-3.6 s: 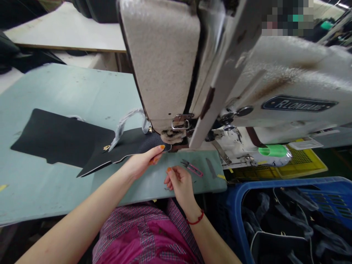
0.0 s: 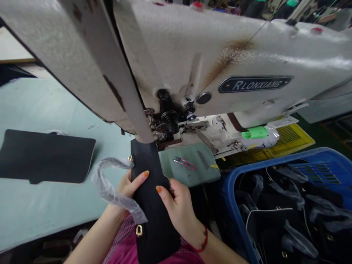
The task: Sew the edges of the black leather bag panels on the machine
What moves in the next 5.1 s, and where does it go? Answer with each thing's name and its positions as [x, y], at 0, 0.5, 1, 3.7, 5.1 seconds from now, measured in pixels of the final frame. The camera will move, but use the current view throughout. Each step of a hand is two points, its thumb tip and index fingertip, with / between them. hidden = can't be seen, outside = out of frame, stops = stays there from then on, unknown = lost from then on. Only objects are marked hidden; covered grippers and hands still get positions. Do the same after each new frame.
black leather bag panel with plastic-wrapped handle and gold fittings: [153, 199] [150, 204] [149, 195] [130, 156] [125, 152]
left hand: [151, 172]/[147, 170] [150, 172]/[147, 166] [147, 160]/[145, 155] [141, 126]/[146, 124] unknown
right hand: [159, 186]/[162, 196] [160, 184]/[163, 199] [156, 172]/[159, 184] [152, 142]/[151, 155] [150, 144]/[144, 155]

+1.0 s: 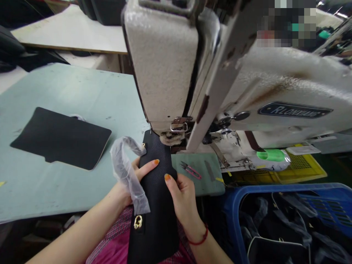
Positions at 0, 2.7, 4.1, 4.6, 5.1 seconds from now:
black leather bag panel with plastic-wrapped handle and gold fittings: [155, 197] [144, 154] [140, 149] [140, 147] [140, 146]
left hand: [159, 161]/[156, 155] [160, 127]/[163, 125] unknown
right hand: [167, 175]/[167, 188] [167, 144]/[163, 157] [165, 146]/[156, 155] [159, 156]/[152, 166] [159, 154]/[154, 157]

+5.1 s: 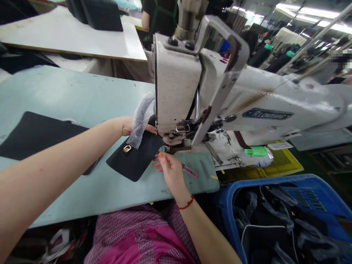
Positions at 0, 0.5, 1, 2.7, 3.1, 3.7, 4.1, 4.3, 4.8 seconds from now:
black leather bag panel with plastic-wrapped handle and gold fittings: [140, 148] [150, 155] [152, 156] [150, 157] [151, 161] [153, 160] [155, 160] [155, 160] [155, 154]
left hand: [157, 127]/[159, 121] [155, 142]/[157, 137] [154, 145]/[157, 141] [150, 143]/[155, 141] unknown
right hand: [159, 155]/[153, 158] [164, 150]/[170, 164] [163, 152]/[168, 165] [162, 150]/[168, 165] [163, 153]/[162, 164] [175, 151]/[178, 155] [175, 150]/[178, 158] [175, 150]/[178, 158] [173, 149]/[172, 156]

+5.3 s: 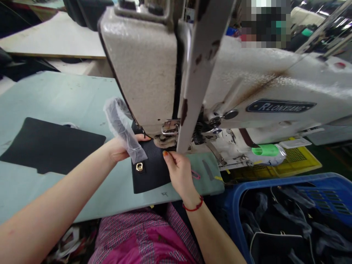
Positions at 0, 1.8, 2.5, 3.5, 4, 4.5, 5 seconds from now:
black leather bag panel with plastic-wrapped handle and gold fittings: [149, 153] [147, 155] [141, 148] [134, 139] [131, 151] [128, 163] [129, 162]
right hand: [165, 152]/[168, 166] [166, 174]/[163, 187] [165, 157]/[159, 167] [160, 178]/[156, 187] [161, 179]/[156, 189] [174, 160]/[166, 167] [157, 153]/[164, 169]

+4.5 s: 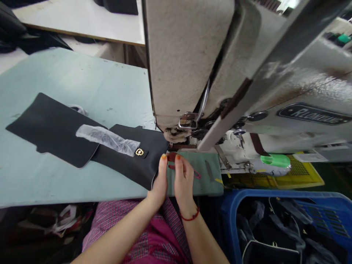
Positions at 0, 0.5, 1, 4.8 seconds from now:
black leather bag panel with plastic-wrapped handle and gold fittings: [131, 153] [133, 152] [134, 152] [109, 144]
left hand: [164, 163]/[165, 156] [136, 160]/[142, 134] [136, 165]/[140, 135] unknown
right hand: [178, 157]/[169, 163] [162, 147]/[167, 164] [162, 148]/[168, 163] [168, 144]/[162, 156]

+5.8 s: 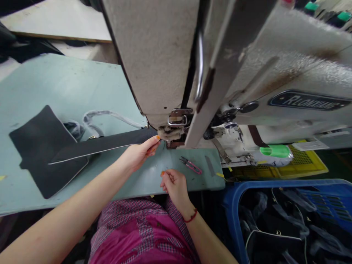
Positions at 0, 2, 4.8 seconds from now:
black leather bag panel with plastic-wrapped handle and gold fittings: [107, 144] [137, 194] [122, 206]
left hand: [161, 138]/[152, 148] [165, 140]/[168, 134] [118, 163]/[123, 155]
right hand: [163, 172]/[161, 180] [159, 146]/[164, 160] [162, 198]/[163, 178]

